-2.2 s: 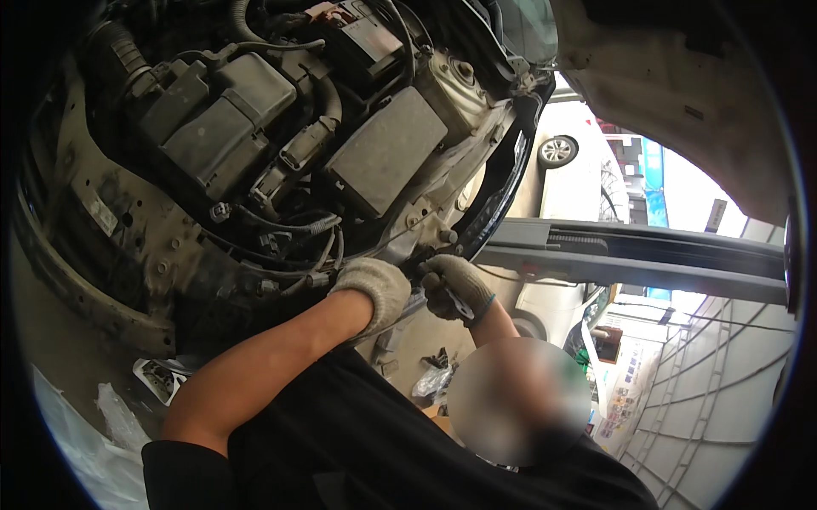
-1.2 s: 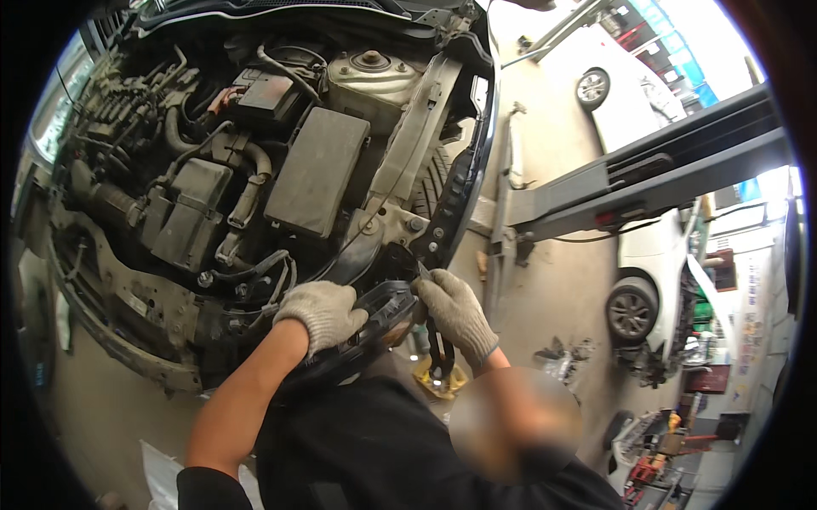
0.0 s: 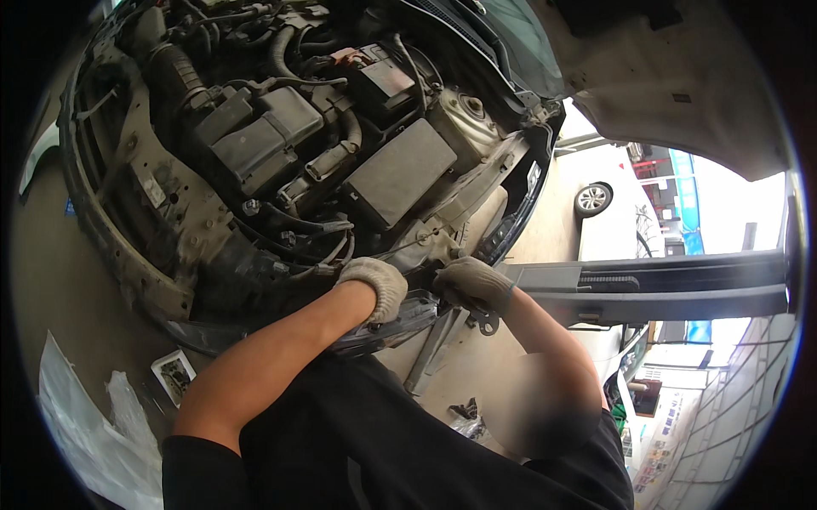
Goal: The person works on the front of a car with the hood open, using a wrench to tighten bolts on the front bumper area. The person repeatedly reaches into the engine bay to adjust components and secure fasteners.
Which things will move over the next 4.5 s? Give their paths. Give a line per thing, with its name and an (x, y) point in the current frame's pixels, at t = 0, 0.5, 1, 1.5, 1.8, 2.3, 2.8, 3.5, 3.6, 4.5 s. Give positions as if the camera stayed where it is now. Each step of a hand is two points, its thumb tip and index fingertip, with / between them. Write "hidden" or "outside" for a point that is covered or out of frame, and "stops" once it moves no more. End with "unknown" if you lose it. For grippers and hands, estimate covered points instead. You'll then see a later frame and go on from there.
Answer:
black metal utility knife with slotted handle: (471, 303) (470, 308) (475, 307) (484, 296) (488, 285) (488, 289) (489, 304) (478, 290) (479, 292) (485, 292)
right hand: (442, 282)/(445, 294) (443, 282)/(445, 293) (441, 284)/(443, 292) (449, 282)/(452, 282) (453, 284)/(460, 280) (461, 285)/(464, 282) (457, 282)/(460, 284) (444, 283)/(456, 293) (446, 283)/(462, 288) (447, 284)/(461, 297)

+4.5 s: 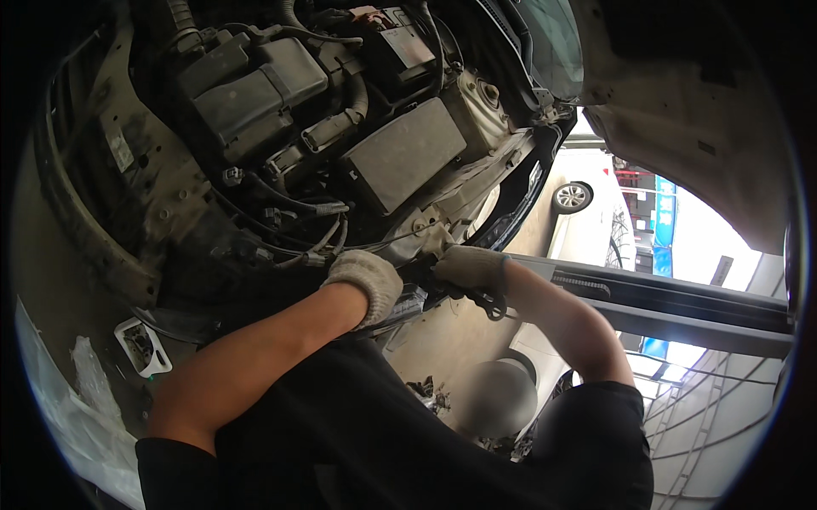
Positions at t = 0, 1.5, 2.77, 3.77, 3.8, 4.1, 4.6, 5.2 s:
black metal utility knife with slotted handle: (472, 291) (462, 315) (456, 291) (457, 305) (455, 306) (443, 307) (446, 327) (454, 302)
right hand: (435, 277)/(447, 292) (434, 278)/(437, 292) (444, 279)/(446, 277) (431, 277)/(434, 291) (429, 276)/(433, 290) (426, 270)/(427, 277) (426, 282)/(428, 300) (427, 279)/(433, 291)

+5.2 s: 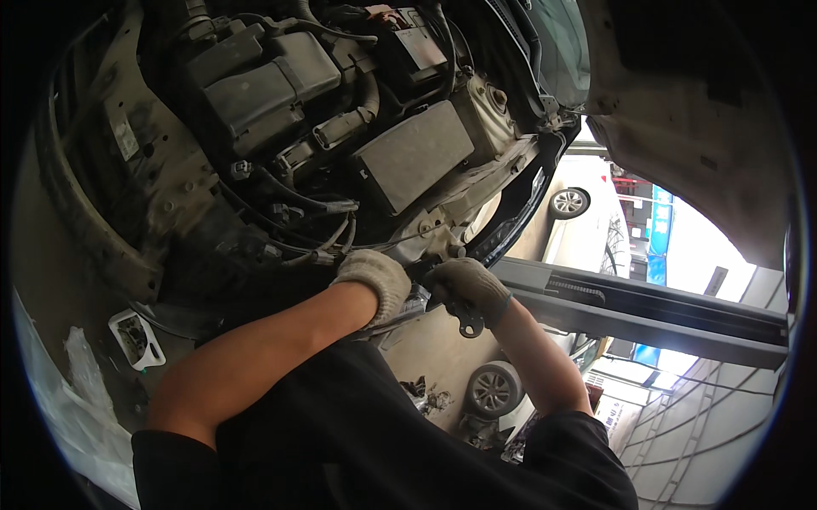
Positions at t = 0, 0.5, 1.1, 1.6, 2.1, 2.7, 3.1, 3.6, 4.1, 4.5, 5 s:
black metal utility knife with slotted handle: (457, 303) (455, 314) (464, 296) (477, 304) (471, 302) (447, 311) (451, 326) (426, 333) (437, 328) (444, 319) (440, 316)
left hand: (381, 296)/(376, 292) (382, 298)/(379, 292) (387, 298)/(385, 291) (384, 297)/(382, 291) (383, 300)/(379, 295) (377, 301)/(372, 298) (373, 301)/(361, 299) (372, 300)/(349, 291) (377, 301)/(353, 292) (381, 301)/(360, 292) (379, 300)/(363, 293)
right hand: (431, 281)/(437, 292) (435, 291)/(436, 291) (449, 285)/(451, 279) (447, 283)/(455, 287) (440, 284)/(447, 297) (429, 270)/(440, 285) (448, 282)/(439, 291) (433, 298)/(426, 300) (432, 290)/(430, 296) (435, 291)/(434, 294) (427, 289)/(429, 288)

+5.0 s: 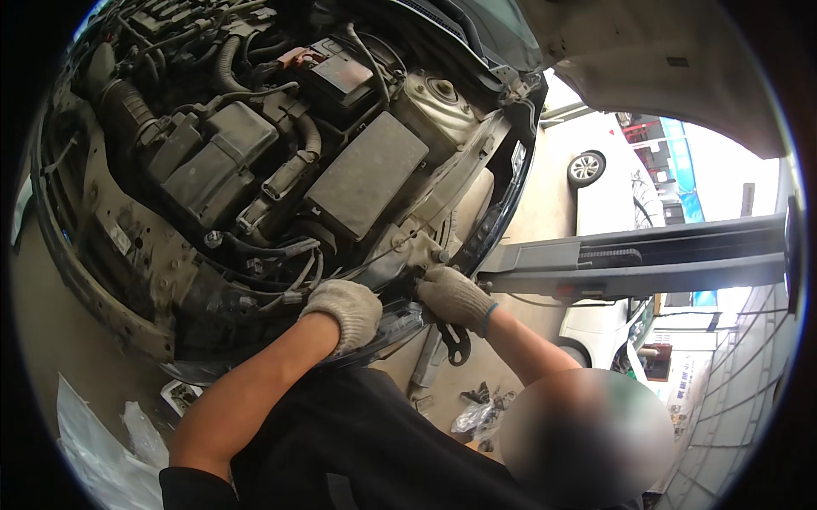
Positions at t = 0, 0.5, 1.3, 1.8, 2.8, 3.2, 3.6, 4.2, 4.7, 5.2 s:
black metal utility knife with slotted handle: (446, 325) (454, 317) (468, 306) (461, 289) (468, 294) (462, 303) (452, 319) (448, 330) (452, 308) (470, 298)
right hand: (425, 301)/(428, 300) (421, 290)/(425, 295) (432, 289)/(436, 291) (446, 284)/(447, 278) (435, 292)/(445, 302) (428, 291)/(426, 299) (428, 288)/(419, 287) (433, 305)/(422, 299) (421, 289)/(427, 295) (430, 282)/(438, 284)

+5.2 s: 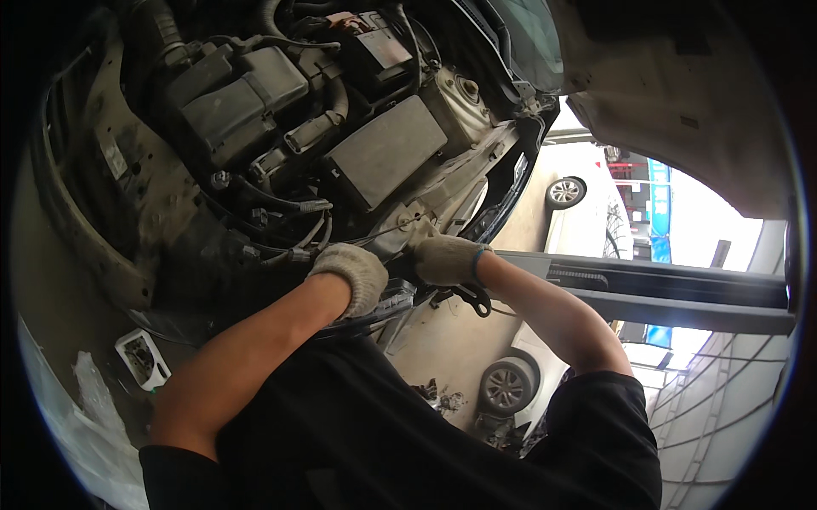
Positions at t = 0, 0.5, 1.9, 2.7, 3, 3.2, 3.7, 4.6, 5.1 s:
black metal utility knife with slotted handle: (460, 286) (462, 277) (431, 305) (410, 329) (410, 321) (420, 324) (420, 324) (412, 306) (420, 320)
left hand: (361, 293)/(356, 291) (359, 290)/(355, 288) (359, 295)/(354, 291) (359, 295)/(334, 287) (363, 295)/(340, 289) (366, 298)/(343, 295) stops
right hand: (424, 264)/(429, 268) (446, 265)/(447, 261) (412, 269)/(414, 278) (413, 279)/(402, 288) (407, 285)/(407, 291) (414, 281)/(408, 295) (410, 293)/(410, 298) (407, 267)/(403, 272) (414, 276)/(406, 288)

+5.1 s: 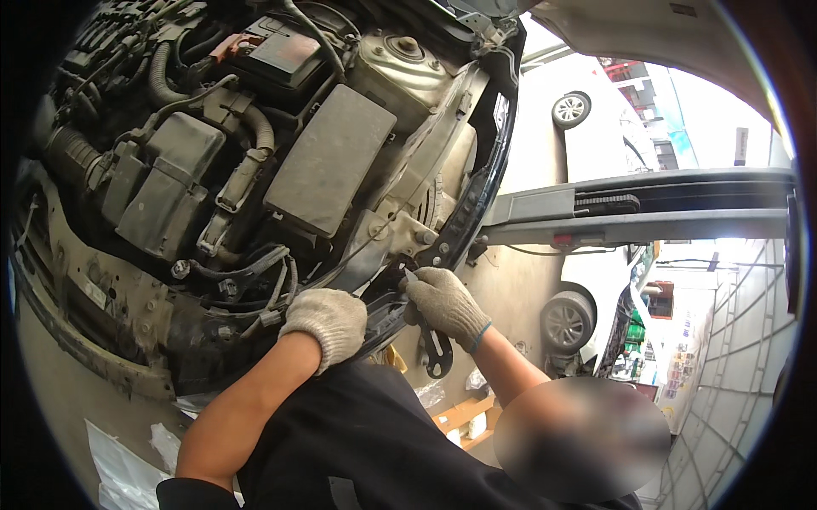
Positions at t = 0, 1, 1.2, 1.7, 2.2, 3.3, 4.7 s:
black metal utility knife with slotted handle: (428, 328) (438, 317) (444, 314) (462, 295) (467, 292) (440, 319) (308, 414)
left hand: (354, 327)/(343, 325) (355, 328)/(350, 326) (355, 327)/(350, 323) (359, 326)/(356, 319) (359, 324)/(355, 318) (359, 318)/(340, 319) (209, 375)/(192, 361)
right hand: (408, 283)/(405, 296) (408, 284)/(415, 284) (409, 283)/(420, 284) (425, 284)/(430, 283) (424, 273)/(438, 275) (442, 271)/(430, 273) (273, 385)/(285, 375)

